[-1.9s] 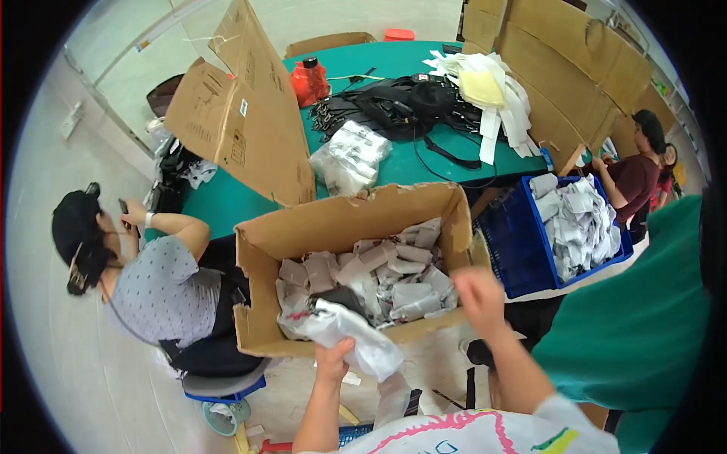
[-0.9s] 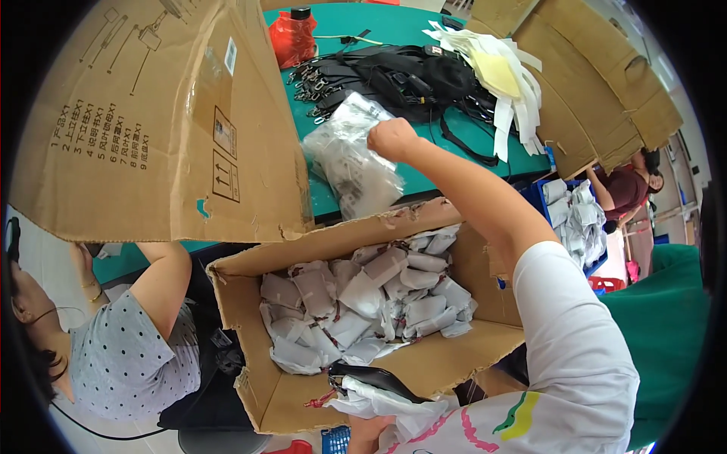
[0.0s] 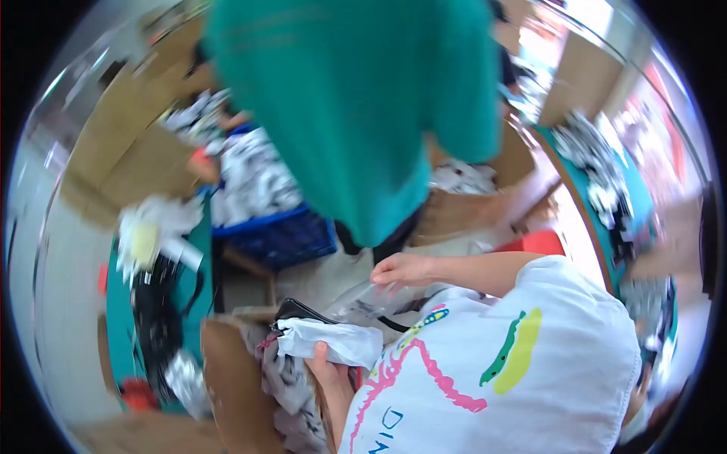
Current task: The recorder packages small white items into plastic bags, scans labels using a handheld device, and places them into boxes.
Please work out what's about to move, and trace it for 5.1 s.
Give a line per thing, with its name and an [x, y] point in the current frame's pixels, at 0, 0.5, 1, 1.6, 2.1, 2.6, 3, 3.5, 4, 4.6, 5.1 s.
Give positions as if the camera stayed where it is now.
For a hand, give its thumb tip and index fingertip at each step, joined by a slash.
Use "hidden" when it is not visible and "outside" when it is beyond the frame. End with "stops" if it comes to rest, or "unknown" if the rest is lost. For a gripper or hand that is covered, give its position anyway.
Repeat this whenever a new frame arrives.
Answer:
black pouch wrapped in white paper: [327, 337] [548, 201] [573, 148] [573, 129] [582, 125] [576, 123] [574, 116] [582, 115] [586, 114] [594, 109] [584, 101]
clear plastic bag: [369, 301] [577, 170] [607, 154] [595, 143] [589, 139] [591, 135] [590, 129] [592, 128] [593, 124] [606, 102] [583, 93]
left hand: [326, 345]/[318, 324] [552, 206]/[544, 190] [569, 136]/[569, 134] [569, 121]/[566, 117] [577, 117]/[579, 113] [569, 108]/[570, 107] [576, 111]/[567, 106] [583, 108]/[575, 104] [586, 109]/[583, 105] [593, 97]/[592, 97] [579, 91]/[586, 91]
right hand: [381, 280]/[376, 276] [596, 180]/[598, 171] [615, 160]/[613, 149] [609, 154]/[613, 134] [598, 128]/[579, 136] [594, 124]/[583, 127] [592, 123]/[590, 126] [592, 103]/[591, 105] [598, 97]/[595, 99] [612, 89]/[604, 86] [605, 131]/[608, 123]

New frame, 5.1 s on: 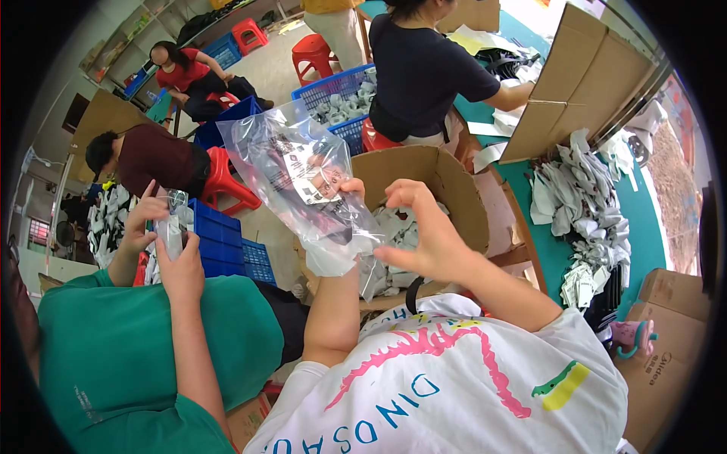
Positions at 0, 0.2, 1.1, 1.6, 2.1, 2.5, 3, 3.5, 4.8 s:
black pouch wrapped in white paper: [309, 204] [318, 211] [359, 255] [351, 259] [362, 268] [362, 278] [382, 286] [380, 302] [364, 307]
clear plastic bag: [301, 182] [314, 191] [416, 192] [394, 240] [400, 248] [403, 242] [415, 223] [359, 223] [353, 239]
left hand: [284, 194]/[310, 160] [300, 195]/[317, 168] [342, 244]/[354, 221] [336, 257]/[343, 224] [354, 269]/[352, 242] [356, 280]/[358, 257] [378, 300]/[373, 270] [388, 310]/[388, 277] [369, 315]/[353, 268]
right hand: [382, 248]/[393, 205] [386, 236]/[392, 207] [440, 207]/[443, 203] [426, 255]/[433, 219] [418, 243]/[421, 237] [423, 262]/[432, 240] [431, 208]/[442, 201] [383, 227]/[391, 216] [385, 257]/[385, 252]

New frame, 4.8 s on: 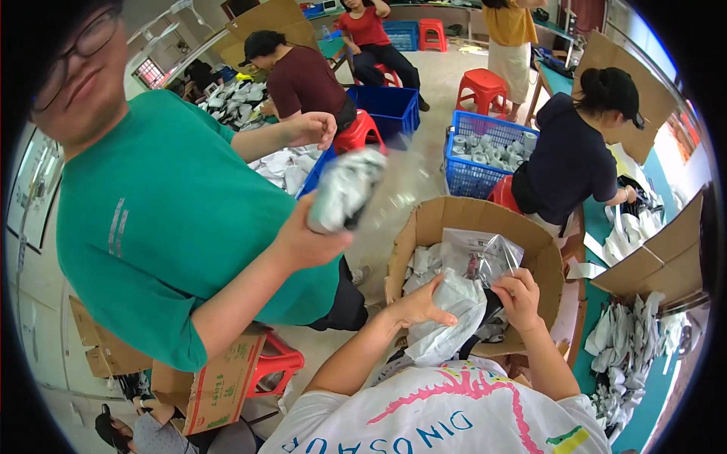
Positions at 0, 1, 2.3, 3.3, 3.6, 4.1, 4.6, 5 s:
black pouch wrapped in white paper: [452, 316] [456, 298] [457, 281] [385, 343] [378, 336] [379, 315] [444, 304] [452, 310]
clear plastic bag: [482, 259] [487, 241] [485, 224] [410, 302] [389, 305] [394, 269] [462, 244] [484, 270]
left hand: [455, 324]/[462, 281] [458, 308]/[455, 262] [465, 290]/[450, 240] [393, 360]/[358, 315] [381, 367]/[359, 326] [387, 342]/[366, 290] [442, 311]/[437, 270] [451, 323]/[444, 273]
right hand: [494, 288]/[500, 284] [504, 269]/[506, 265] [512, 254]/[515, 245] [307, 211]/[314, 190] [322, 197]/[319, 187] [330, 209]/[323, 193] [529, 241]/[469, 238] [525, 264]/[506, 244]

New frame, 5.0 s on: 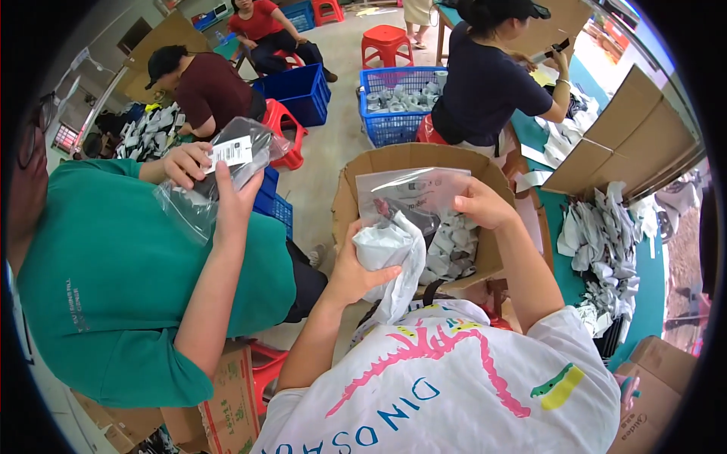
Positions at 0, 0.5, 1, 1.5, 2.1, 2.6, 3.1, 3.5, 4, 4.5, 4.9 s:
black pouch wrapped in white paper: [395, 255] [387, 266] [385, 255] [377, 248] [393, 257] [397, 257] [398, 261] stops
clear plastic bag: [412, 204] [384, 205] [385, 197] [377, 198] [391, 214] [392, 222] [391, 230] [388, 224] [383, 225] [377, 222] [377, 230]
left hand: [398, 268]/[375, 222] [389, 283]/[364, 238] [392, 263]/[358, 214] [383, 251]/[354, 218] [404, 265]/[391, 239] [400, 263]/[386, 246] [369, 257]/[368, 235] [362, 240]/[360, 233] [365, 254]/[360, 252] [374, 284]/[363, 273] [379, 257]/[378, 246]
right hand: [453, 184]/[429, 172] [429, 201]/[390, 198] [395, 222]/[388, 190] [384, 227]/[378, 214] [396, 249]/[388, 232] [396, 249]/[388, 235] [401, 251]/[387, 240] [401, 249]/[387, 237] [405, 245]/[386, 239] [405, 256]/[392, 243] [400, 268]/[395, 248]

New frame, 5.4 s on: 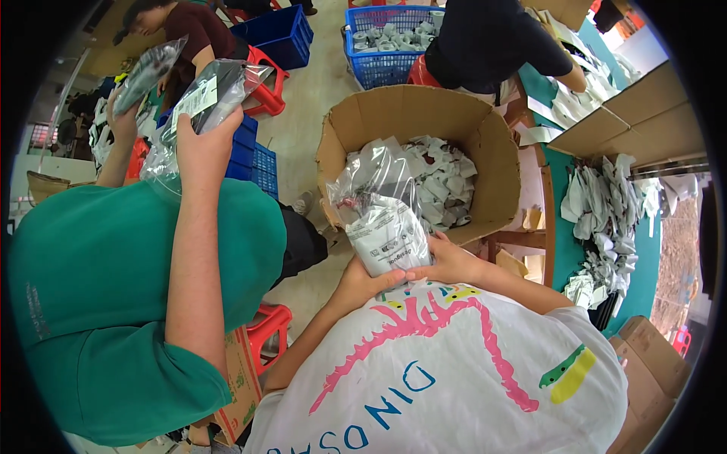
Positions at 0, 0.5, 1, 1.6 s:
clear plastic bag: [378, 207] [379, 222] [383, 230] [375, 229]
left hand: [399, 273]/[391, 241] [363, 234]/[360, 210] [395, 256]/[384, 226] [382, 253]/[382, 234]
right hand: [409, 279]/[405, 242] [412, 288]/[406, 266] [406, 242]/[394, 217] [403, 275]/[389, 241]

